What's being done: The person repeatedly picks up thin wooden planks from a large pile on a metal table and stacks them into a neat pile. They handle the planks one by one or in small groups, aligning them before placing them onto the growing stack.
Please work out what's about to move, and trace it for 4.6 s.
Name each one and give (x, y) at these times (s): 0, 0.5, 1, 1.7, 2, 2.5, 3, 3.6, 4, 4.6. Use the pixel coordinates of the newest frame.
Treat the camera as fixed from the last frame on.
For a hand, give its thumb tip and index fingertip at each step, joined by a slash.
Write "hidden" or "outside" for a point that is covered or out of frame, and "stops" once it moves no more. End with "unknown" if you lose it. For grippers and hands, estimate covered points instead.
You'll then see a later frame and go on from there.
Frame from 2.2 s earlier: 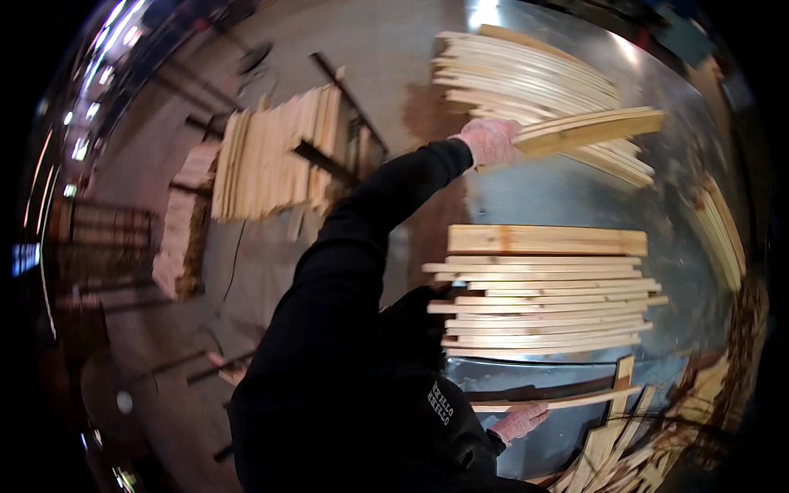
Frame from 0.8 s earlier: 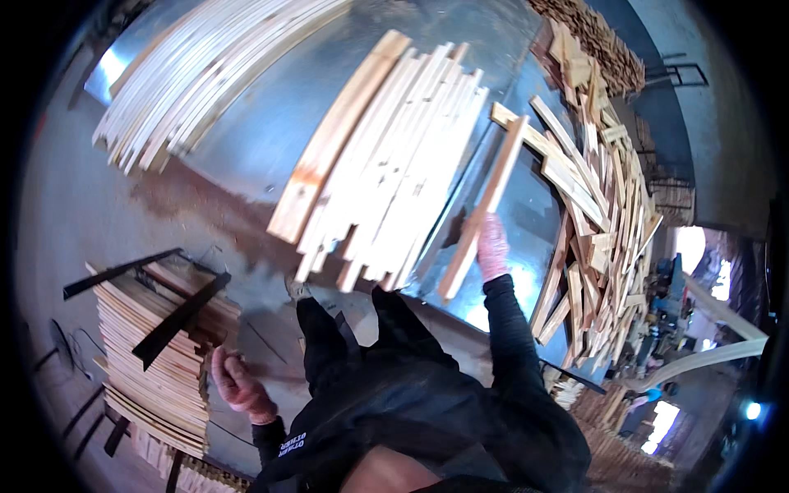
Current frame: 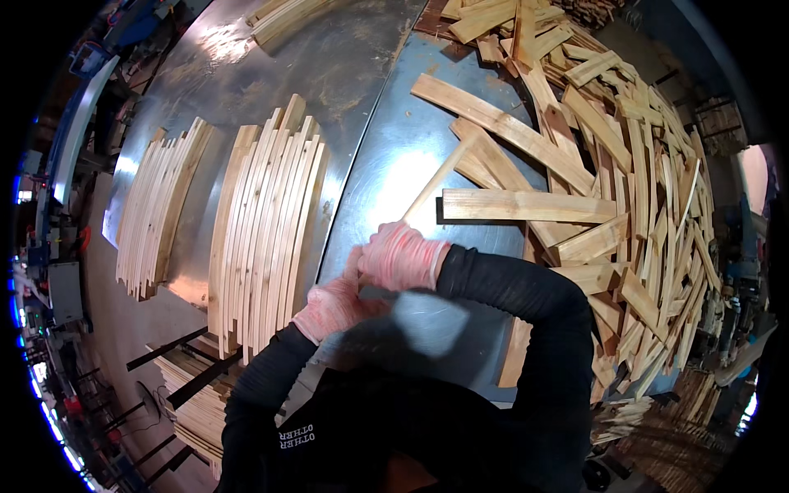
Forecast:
long light wooden plank: (423, 200) (371, 258) (363, 233) (284, 241) (225, 283) (131, 384) (195, 437) (188, 393) (194, 368) hidden
flat light wooden plank: (505, 127) (471, 78) (375, 220) (330, 241) (296, 261) (172, 359) hidden hidden hidden hidden
left hand: (378, 302)/(365, 265) (339, 298)/(365, 313) (359, 296)/(345, 285) (289, 346)/(275, 317) (268, 376)/(242, 356) (172, 400)/(154, 383) (213, 434)/(212, 434) (200, 394)/(203, 399) (204, 375)/(207, 380) (208, 375)/(205, 379)
right hand: (382, 258)/(384, 247) (508, 142)/(524, 110) (366, 244)/(386, 244) (318, 255)/(357, 249) (287, 269)/(312, 254) (172, 401)/(162, 393) (356, 283)/(362, 263) (359, 287)/(387, 274) (407, 281)/(415, 256) (397, 324)/(407, 297)

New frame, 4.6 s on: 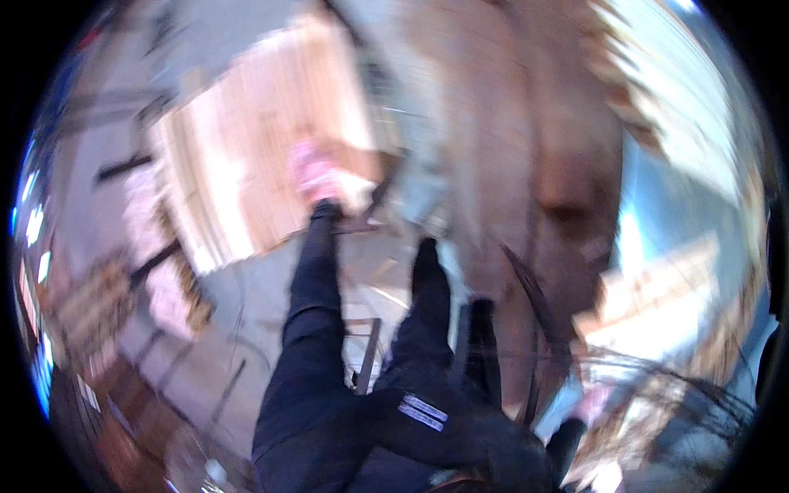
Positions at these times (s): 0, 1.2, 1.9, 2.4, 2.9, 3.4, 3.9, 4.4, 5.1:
flat light wooden plank: hidden (644, 321) (679, 358) (246, 222) hidden hidden hidden hidden hidden
pale pine plank: hidden hidden hidden hidden hidden (643, 286) (655, 337) (147, 333) hidden
left hand: (298, 144)/(281, 140) (576, 345)/(577, 328) (531, 417)/(543, 395) (321, 274)/(308, 266) (326, 157)/(318, 154) (541, 310)/(533, 299) (537, 364)/(547, 327) (307, 326)/(278, 298) (367, 243)/(371, 234)
right hand: (597, 381)/(609, 372) (596, 333)/(600, 311) (649, 387)/(664, 346) (504, 355)/(523, 314) (568, 348)/(582, 325) (694, 274)/(702, 268) (714, 302)/(717, 294) (629, 354)/(638, 327) (615, 360)/(620, 354)

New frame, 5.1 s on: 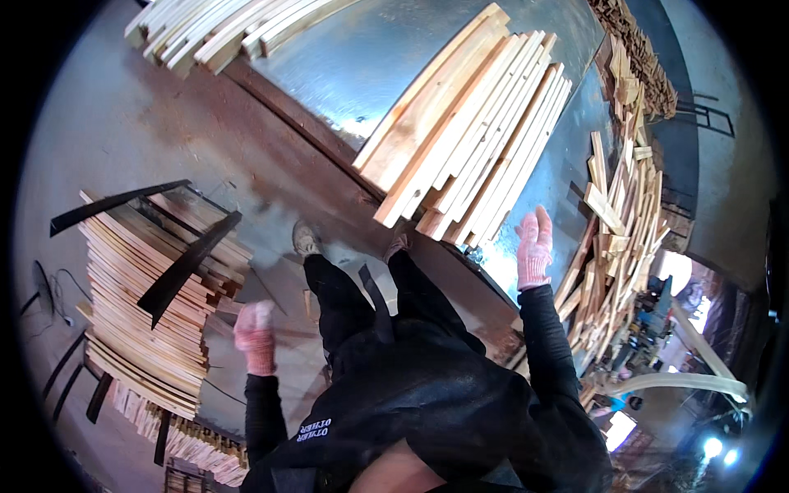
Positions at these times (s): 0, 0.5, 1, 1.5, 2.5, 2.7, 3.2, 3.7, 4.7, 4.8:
wide tan wooden plank: (604, 210) (604, 210) (606, 214) (569, 218) (566, 215) (578, 218) (565, 211) (574, 215) (569, 194) (569, 194)
golden wooden plank: hidden (593, 169) (593, 169) (592, 172) (549, 205) (560, 209) (553, 202) (547, 213) (553, 193) (553, 193)
shorter light wooden plank: hidden (606, 185) (606, 185) (606, 185) (586, 173) (609, 146) (589, 200) (553, 199) (584, 130) (586, 118)
left hand: (240, 300)/(238, 292) (353, 97)/(349, 78) (523, 164)/(506, 126) (547, 237)/(540, 246) (553, 230)/(546, 229) (571, 238)/(560, 231) (559, 251)/(542, 220) (530, 244)/(529, 230) (551, 165)/(539, 163) (554, 140)/(543, 137)
right hand: (526, 213)/(534, 202) (479, 182)/(478, 166) (587, 197)/(594, 186) (593, 211)/(599, 210) (583, 192)/(594, 183) (606, 171)/(618, 162) (606, 205)/(589, 192) (566, 229)/(549, 216) (555, 226)/(547, 224) (553, 227)/(546, 225)

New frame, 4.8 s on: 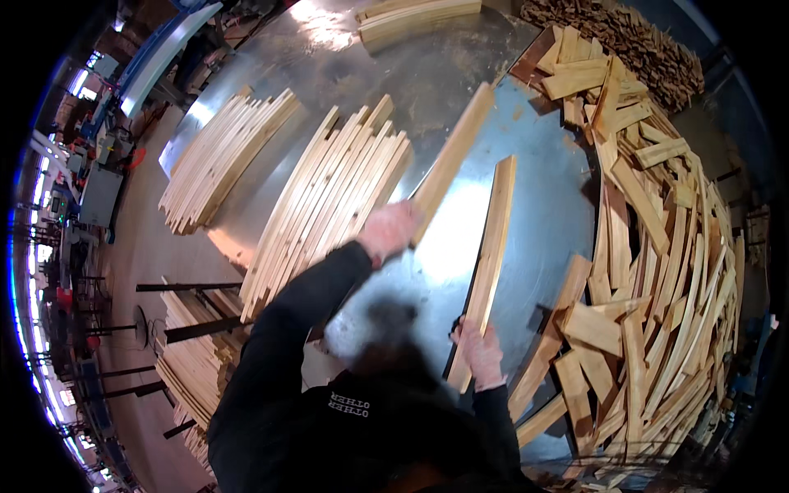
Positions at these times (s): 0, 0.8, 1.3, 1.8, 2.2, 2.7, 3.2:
wide tan wooden plank: (488, 271) (411, 268) (203, 335) (189, 360) hidden hidden hidden
golden wooden plank: (483, 275) (407, 272) (199, 344) (185, 362) hidden hidden hidden
reddish-brown wooden plank: (549, 338) (549, 338) (523, 320) (499, 304) (507, 327) (466, 315) (464, 277)
left hand: (411, 215)/(403, 217) (381, 253)/(429, 267) (216, 346)/(223, 336) (194, 360)/(197, 368) (206, 339)/(205, 341) (312, 379)/(342, 374) (428, 364)/(418, 356)
right hand: (466, 320)/(467, 318) (520, 341)/(533, 294) (506, 355)/(538, 350) (457, 348)/(491, 351) (457, 369)/(479, 365) (433, 370)/(436, 360) (564, 399)/(595, 383)

